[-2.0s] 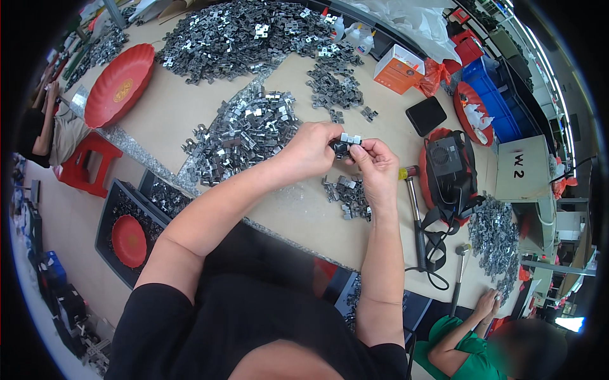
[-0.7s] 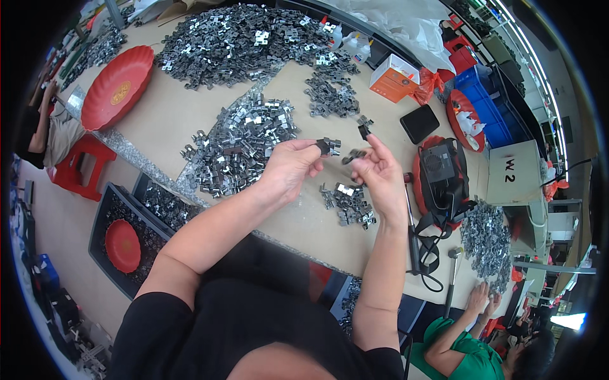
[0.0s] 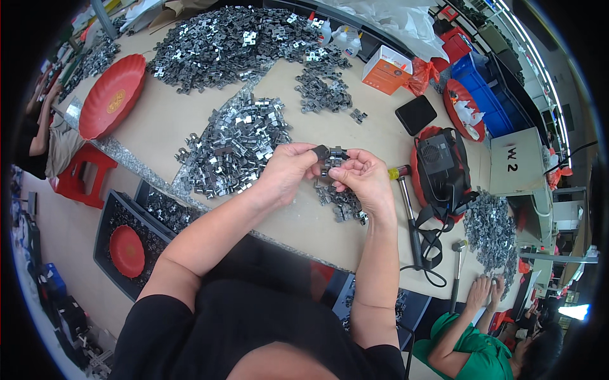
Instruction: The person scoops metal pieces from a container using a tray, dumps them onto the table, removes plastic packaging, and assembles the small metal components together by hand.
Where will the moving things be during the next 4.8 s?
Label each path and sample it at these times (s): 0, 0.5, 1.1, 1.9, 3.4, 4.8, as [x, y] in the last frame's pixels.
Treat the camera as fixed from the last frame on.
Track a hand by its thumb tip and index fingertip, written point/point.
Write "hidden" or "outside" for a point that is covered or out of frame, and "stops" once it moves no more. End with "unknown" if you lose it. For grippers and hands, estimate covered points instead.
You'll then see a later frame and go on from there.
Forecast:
metal clasp part with dark plate: [325, 154] [329, 160] [332, 167] [355, 170] hidden hidden
small metal hinge piece: [333, 163] [332, 167] [340, 166] [355, 173] hidden hidden
metal clasp part with dark plate: hidden hidden hidden hidden [322, 136] [342, 154]
small metal hinge piece: [359, 116] [359, 116] [359, 116] [362, 114] [331, 149] [343, 159]
left hand: [322, 154]/[329, 156] [329, 165]/[335, 163] [319, 177]/[333, 168] [291, 154]/[295, 150] [315, 138]/[323, 141] [312, 142]/[318, 136]
right hand: [335, 170]/[344, 156] [339, 170]/[343, 164] [344, 167]/[344, 165] [361, 117]/[372, 114] [340, 153]/[349, 141] [348, 153]/[346, 154]

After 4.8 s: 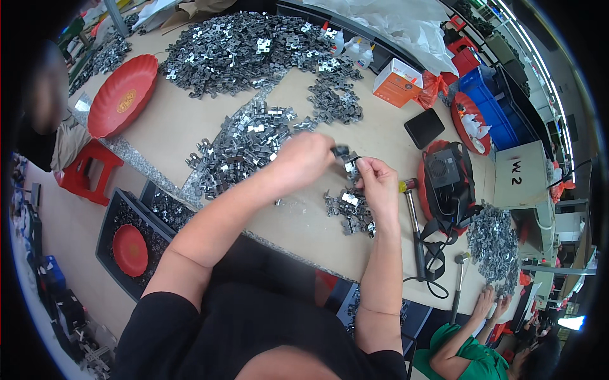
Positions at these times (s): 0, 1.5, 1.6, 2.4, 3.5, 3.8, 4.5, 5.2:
small metal hinge piece: [352, 171] [353, 157] [355, 158] hidden hidden hidden hidden hidden
metal clasp part with dark plate: hidden [336, 119] [339, 121] [334, 156] [332, 160] [331, 156] [334, 159] [343, 169]
left hand: [322, 154]/[328, 148] [326, 121]/[334, 117] [329, 124]/[337, 122] [326, 159]/[337, 156] [330, 169]/[339, 161] [329, 160]/[336, 163] [329, 165]/[339, 163] [336, 179]/[348, 172]
right hand: [357, 165]/[355, 166] [364, 157]/[370, 152] [365, 154]/[372, 145] [349, 166]/[353, 157] [349, 167]/[344, 167] [348, 166]/[344, 165] [351, 165]/[347, 161] [354, 168]/[354, 166]

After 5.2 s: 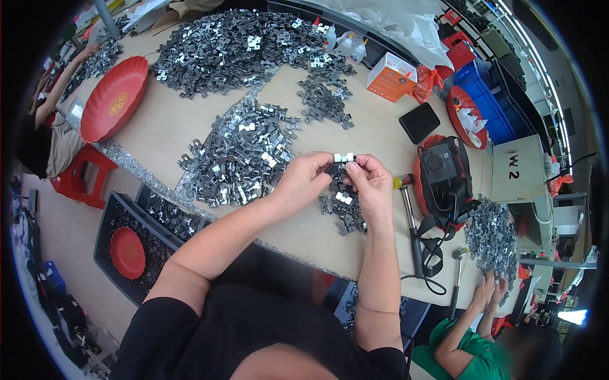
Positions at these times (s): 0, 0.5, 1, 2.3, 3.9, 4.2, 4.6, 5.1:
metal clasp part with dark plate: [338, 165] [352, 158] [339, 167] hidden hidden hidden hidden hidden
metal clasp part with dark plate: hidden hidden hidden [331, 147] [364, 167] [360, 162] [360, 162] hidden
small metal hinge piece: hidden [347, 122] [345, 119] [334, 160] [364, 168] [360, 164] [360, 164] hidden
small metal hinge piece: hidden hidden hidden hidden hidden [340, 118] [358, 128] [343, 154]
left hand: [330, 176]/[343, 168] [302, 127]/[304, 123] [295, 118]/[298, 113] [330, 146]/[336, 155] [294, 141]/[292, 135] [298, 142]/[301, 134] [305, 138]/[318, 129] [328, 142]/[335, 134]
right hand: [349, 165]/[349, 162] [359, 160]/[364, 167] [350, 122]/[353, 112] [341, 161]/[347, 149] [365, 161]/[372, 164] [344, 117]/[352, 116] [359, 128]/[360, 124] [346, 160]/[358, 143]

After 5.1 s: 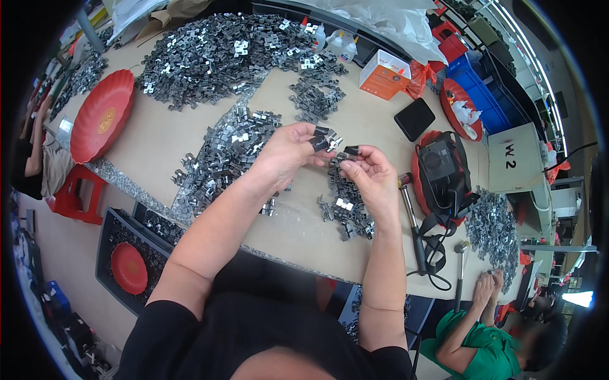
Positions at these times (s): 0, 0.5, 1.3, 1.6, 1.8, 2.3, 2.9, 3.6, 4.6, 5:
pile of shiny metal clasp parts: [228, 155] [228, 155] [228, 155] [228, 155] [228, 155] [228, 162] [219, 148] [216, 156] stops
metal clasp part with dark plate: [325, 142] [327, 152] [343, 161] [355, 148] hidden hidden hidden hidden hidden hidden
small metal hinge piece: [341, 159] [334, 163] [350, 158] [356, 150] hidden hidden hidden hidden hidden hidden
metal clasp part with dark plate: hidden hidden hidden hidden hidden hidden hidden hidden [306, 160] [314, 147]
left hand: [324, 148]/[331, 139] [329, 156]/[335, 152] [326, 164]/[336, 159] [330, 145]/[340, 129] [330, 129]/[346, 111] [215, 211]/[206, 169] [206, 164]/[201, 127] [276, 115]/[278, 112] [297, 168]/[304, 160] [310, 155]/[317, 147]
right hand: [344, 166]/[354, 146] [338, 167]/[342, 158] [351, 165]/[351, 159] [359, 152]/[363, 148] [355, 152]/[364, 145] [240, 210]/[264, 160] [228, 178]/[255, 144] [327, 142]/[330, 133] [336, 131]/[338, 119] [345, 148]/[350, 135]

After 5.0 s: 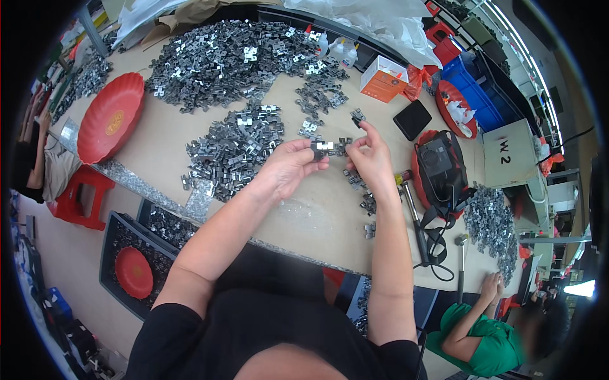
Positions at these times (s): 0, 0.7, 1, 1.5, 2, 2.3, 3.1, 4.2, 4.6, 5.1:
metal clasp part with dark plate: [323, 148] [324, 153] [321, 156] [320, 157] [322, 164] [324, 164] [324, 163] [337, 182] [343, 187] [348, 188]
small metal hinge piece: [344, 146] [338, 158] [332, 165] [331, 166] [330, 172] [332, 173] [332, 172] [344, 182] [348, 182] [349, 190]
left hand: [319, 155]/[325, 147] [320, 157]/[327, 156] [319, 159]/[325, 159] [318, 162]/[325, 161] [316, 169]/[326, 167] [320, 171]/[329, 166] [319, 170]/[327, 167] [335, 186]/[335, 176] [333, 198]/[333, 193] [283, 180]/[296, 166]
right hand: [350, 149]/[354, 136] [343, 166]/[347, 160] [341, 168]/[345, 157] [338, 171]/[344, 156] [335, 174]/[338, 166] [336, 174]/[336, 169] [339, 174]/[338, 167] [350, 185]/[350, 181] [351, 186]/[351, 182] [354, 186]/[360, 186]

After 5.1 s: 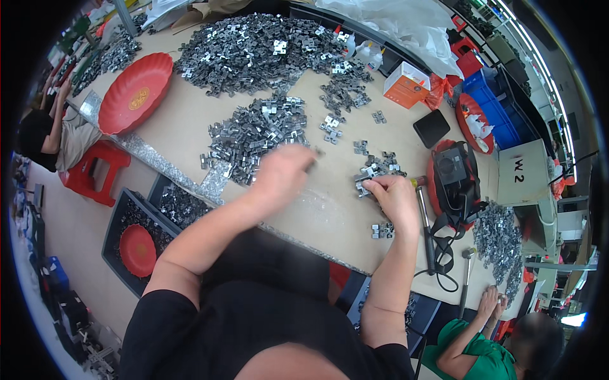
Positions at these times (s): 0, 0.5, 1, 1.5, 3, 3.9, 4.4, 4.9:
metal clasp part with dark plate: hidden hidden [314, 150] [334, 144] [344, 169] [345, 177] [350, 187] [350, 200]
small metal hinge piece: [332, 136] [331, 136] [333, 139] [353, 159] [350, 167] [349, 174] [351, 188] [350, 200]
left hand: [301, 169]/[314, 158] [285, 173]/[295, 166] [306, 158]/[321, 147] [331, 146]/[340, 147] [339, 176]/[349, 168] [337, 184]/[339, 182] [318, 169]/[325, 162] [309, 161]/[313, 152]
right hand: [369, 184]/[375, 185] [345, 142]/[339, 134] [344, 149]/[340, 140] [359, 163]/[361, 153] [353, 176]/[355, 171] [356, 176]/[355, 176] [357, 182]/[358, 182] [347, 152]/[360, 152]

